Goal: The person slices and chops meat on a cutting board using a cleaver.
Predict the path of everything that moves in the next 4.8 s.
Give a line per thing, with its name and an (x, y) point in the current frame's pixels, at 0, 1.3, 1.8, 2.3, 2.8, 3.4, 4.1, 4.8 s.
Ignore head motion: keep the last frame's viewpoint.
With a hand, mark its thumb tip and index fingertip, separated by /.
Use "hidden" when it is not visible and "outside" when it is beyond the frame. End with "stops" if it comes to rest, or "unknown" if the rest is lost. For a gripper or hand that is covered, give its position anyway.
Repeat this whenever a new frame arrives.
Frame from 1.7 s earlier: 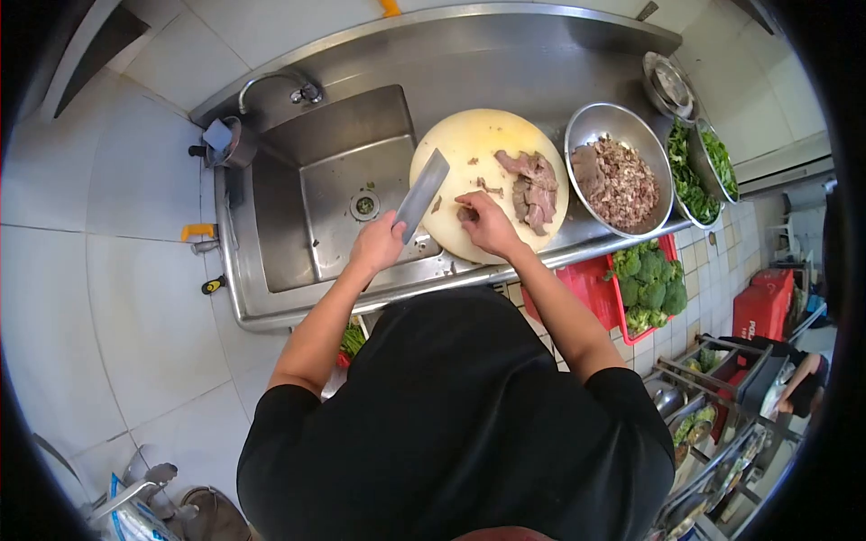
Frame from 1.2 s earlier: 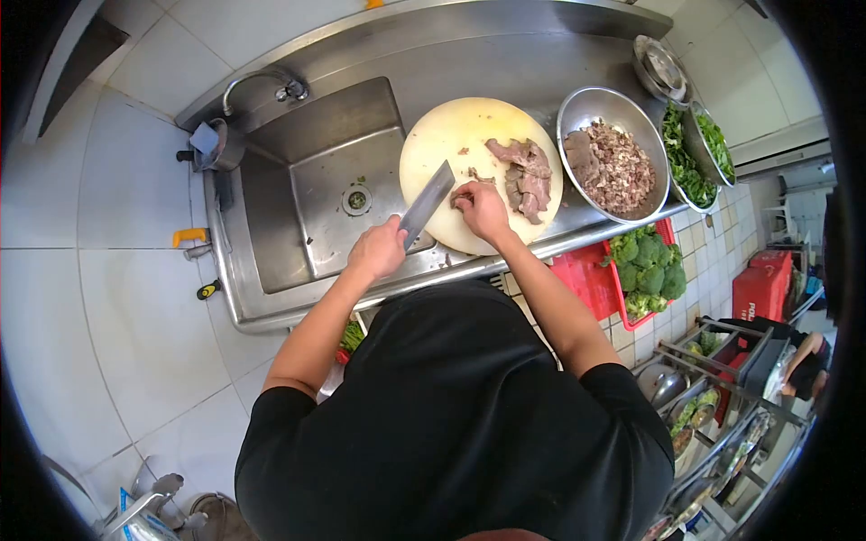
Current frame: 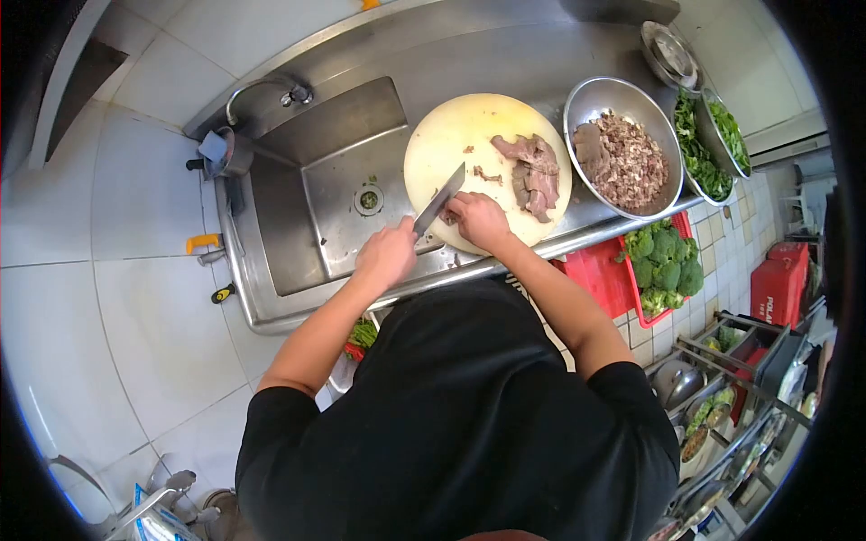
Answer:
steel cleaver with wooden handle: (434, 207) (442, 203) (437, 209) (434, 212) (436, 215) (425, 224) (446, 212) (447, 210)
left hand: (415, 236)/(405, 232) (425, 222)/(417, 220) (420, 238)/(410, 236) (416, 246)/(406, 244) (418, 243)/(409, 240) (406, 246)/(396, 246) (424, 244)/(415, 242) (426, 242)/(416, 238)

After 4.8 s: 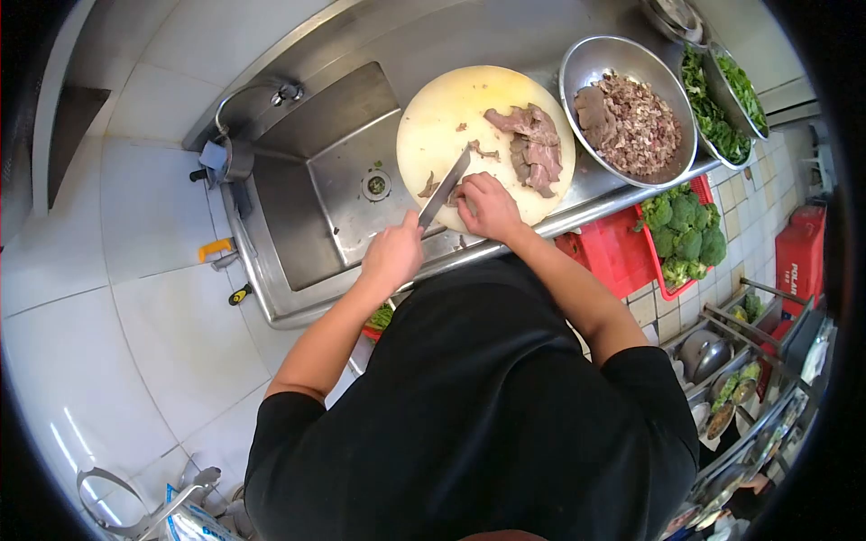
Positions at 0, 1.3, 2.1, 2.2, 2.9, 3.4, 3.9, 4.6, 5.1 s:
steel cleaver with wooden handle: (440, 195) (455, 190) (389, 166) (383, 169) (403, 190) (412, 169) (407, 169) stops
small portion of cooked meat: (453, 197) (447, 189) (422, 193) (425, 195) (448, 197) (439, 192) (448, 195) stops
left hand: (420, 230)/(410, 227) (437, 223)/(428, 219) (381, 201)/(373, 202) (376, 203)/(370, 202) (393, 220)/(388, 219) (403, 207)/(396, 198) (398, 205)/(391, 201) (402, 208)/(395, 202) (394, 209)/(389, 202)
right hand: (463, 201)/(461, 194) (467, 204)/(468, 201) (438, 189)/(421, 185) (431, 197)/(423, 195) (461, 207)/(461, 183) (435, 195)/(434, 181) (454, 212)/(443, 180) (489, 211)/(484, 188) (491, 198)/(494, 189)

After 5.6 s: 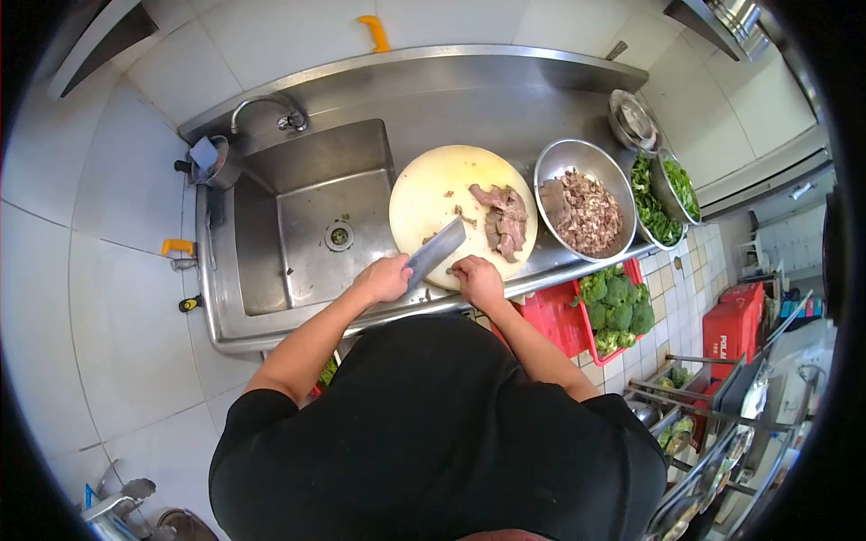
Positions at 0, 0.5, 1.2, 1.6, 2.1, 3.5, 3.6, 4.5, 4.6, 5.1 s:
steel cleaver with wooden handle: (432, 256) (431, 272) (422, 240) (404, 236) (409, 238) (432, 244) (431, 247) (442, 236) (432, 251) (439, 241)
left hand: (411, 270)/(405, 267) (404, 288)/(398, 286) (398, 260)/(391, 256) (389, 263)/(379, 264) (396, 262)/(387, 262) (414, 270)/(403, 268) (413, 273)/(403, 271) (424, 263)/(414, 258) (416, 279)/(405, 274) (421, 264)/(411, 260)
right hand: (458, 272)/(457, 269) (456, 274)/(459, 273) (454, 270)/(462, 254) (451, 267)/(448, 250) (442, 263)/(437, 241) (449, 254)/(449, 247) (448, 255)/(448, 249) (454, 259)/(453, 247) (451, 264)/(448, 252) (438, 275)/(440, 255)

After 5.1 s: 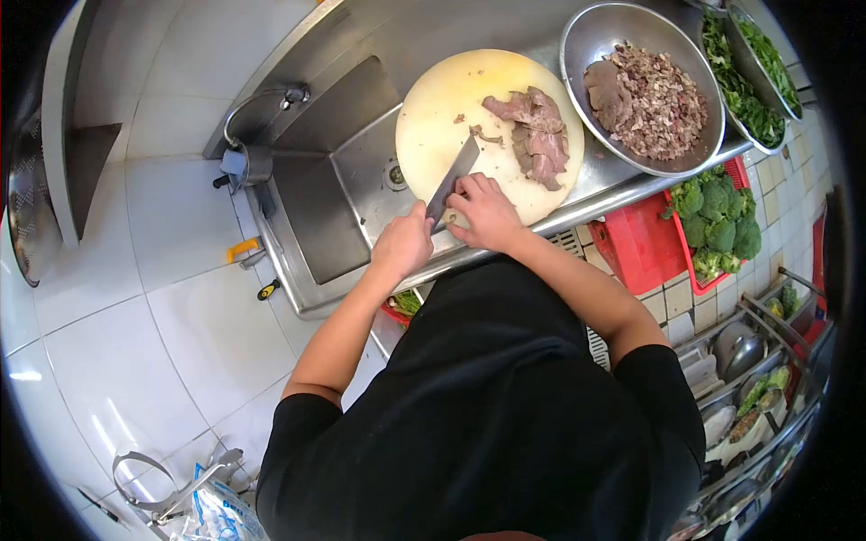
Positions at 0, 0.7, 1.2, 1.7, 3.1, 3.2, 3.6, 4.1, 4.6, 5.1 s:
steel cleaver with wooden handle: (448, 187) (446, 187) (460, 178) (465, 174) (472, 188) (471, 185) (476, 190) (478, 192) (433, 194) (426, 211)
small portion of cooked meat: (456, 210) (462, 201) (464, 202) (469, 202) (464, 184) (468, 186) (467, 185) (467, 183) (470, 189) (454, 183)
left hand: (429, 222)/(420, 218) (428, 225)/(418, 220) (444, 216)/(433, 213) (448, 214)/(438, 209) (457, 227)/(447, 222) (455, 224)/(444, 217) (460, 232)/(449, 227) (462, 226)/(451, 223) (417, 227)/(409, 228) (422, 230)/(424, 229)
right hand: (455, 228)/(452, 204) (468, 201)/(468, 191) (470, 204)/(472, 199) (477, 205)/(476, 195) (487, 204)/(486, 200) (489, 204)/(486, 199) (495, 205)/(492, 202) (498, 198)/(496, 195) (490, 203)/(495, 176) (438, 184)/(472, 153)

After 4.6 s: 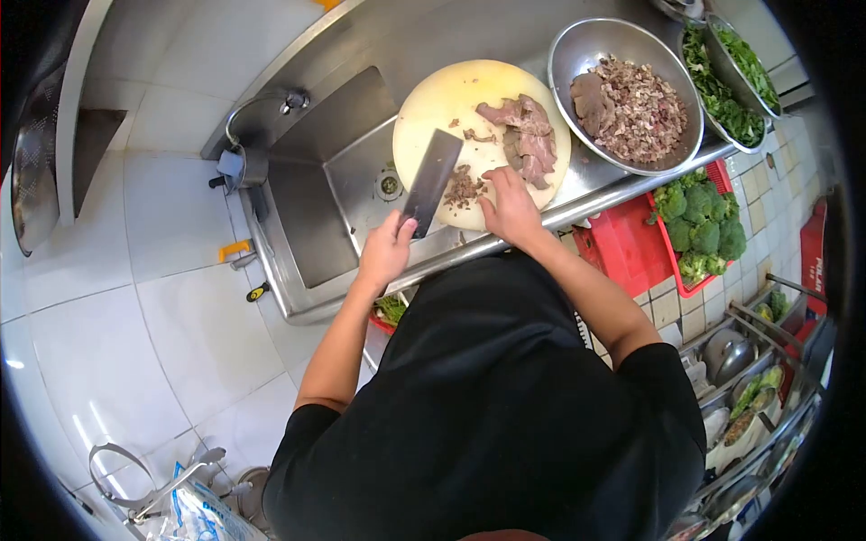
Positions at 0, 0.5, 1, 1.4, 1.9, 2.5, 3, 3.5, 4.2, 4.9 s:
steel cleaver with wooden handle: (428, 191) (420, 210) (519, 133) (480, 106) (407, 194) (403, 194) (402, 182) (406, 181) (428, 199) (427, 203)
small portion of cooked meat: (463, 187) (447, 183) (552, 100) hidden hidden hidden hidden hidden hidden hidden
thin meat scraps: (479, 137) (479, 137) (479, 137) (470, 133) (459, 129) (475, 154) (461, 174) (470, 182) (448, 191) (453, 188)
left hand: (411, 222)/(403, 224) (415, 229)/(417, 229) (519, 181)/(520, 167) (470, 141)/(471, 139) (407, 213)/(410, 218) (393, 213)/(398, 216) (386, 206)/(385, 200) (393, 209)/(387, 205) (412, 231)/(405, 228) (407, 235)/(402, 228)
right hand: (482, 201)/(487, 175) (432, 183)/(465, 155) (546, 88)/(559, 79) (653, 77)/(667, 68) (464, 140)/(453, 122) (472, 160)/(473, 153) (458, 197)/(466, 168) (453, 169)/(450, 160) (454, 192)/(453, 189) (454, 198)/(459, 192)

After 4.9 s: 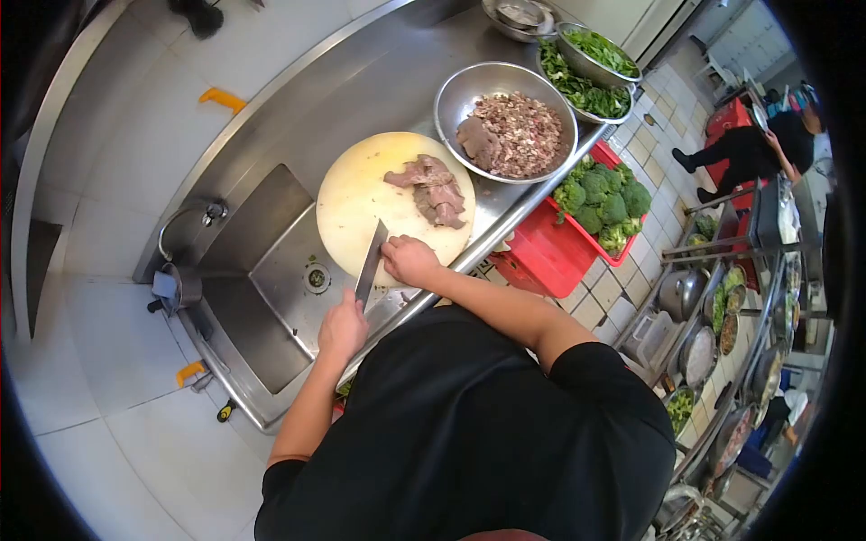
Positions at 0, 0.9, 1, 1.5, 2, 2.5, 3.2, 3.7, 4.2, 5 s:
steel cleaver with wooden handle: (368, 270) (374, 268) (368, 262) (500, 304) (567, 386) (536, 400) (539, 392) (548, 385) (388, 235) (343, 251)
left hand: (360, 304)/(352, 300) (360, 290)/(354, 283) (356, 285)/(349, 275) (471, 312)/(470, 306) (540, 396)/(542, 384) (523, 404)/(519, 399) (522, 401)/(523, 394) (529, 391)/(527, 385) (373, 263)/(375, 264) (333, 280)/(328, 278)
right hand: (388, 261)/(391, 254) (393, 270)/(392, 263) (398, 271)/(394, 264) (568, 355)/(577, 351) (599, 480)/(602, 478) (562, 454)/(563, 452) (562, 438)/(562, 436) (565, 440)/(568, 436) (475, 322)/(483, 309) (399, 263)/(383, 242)

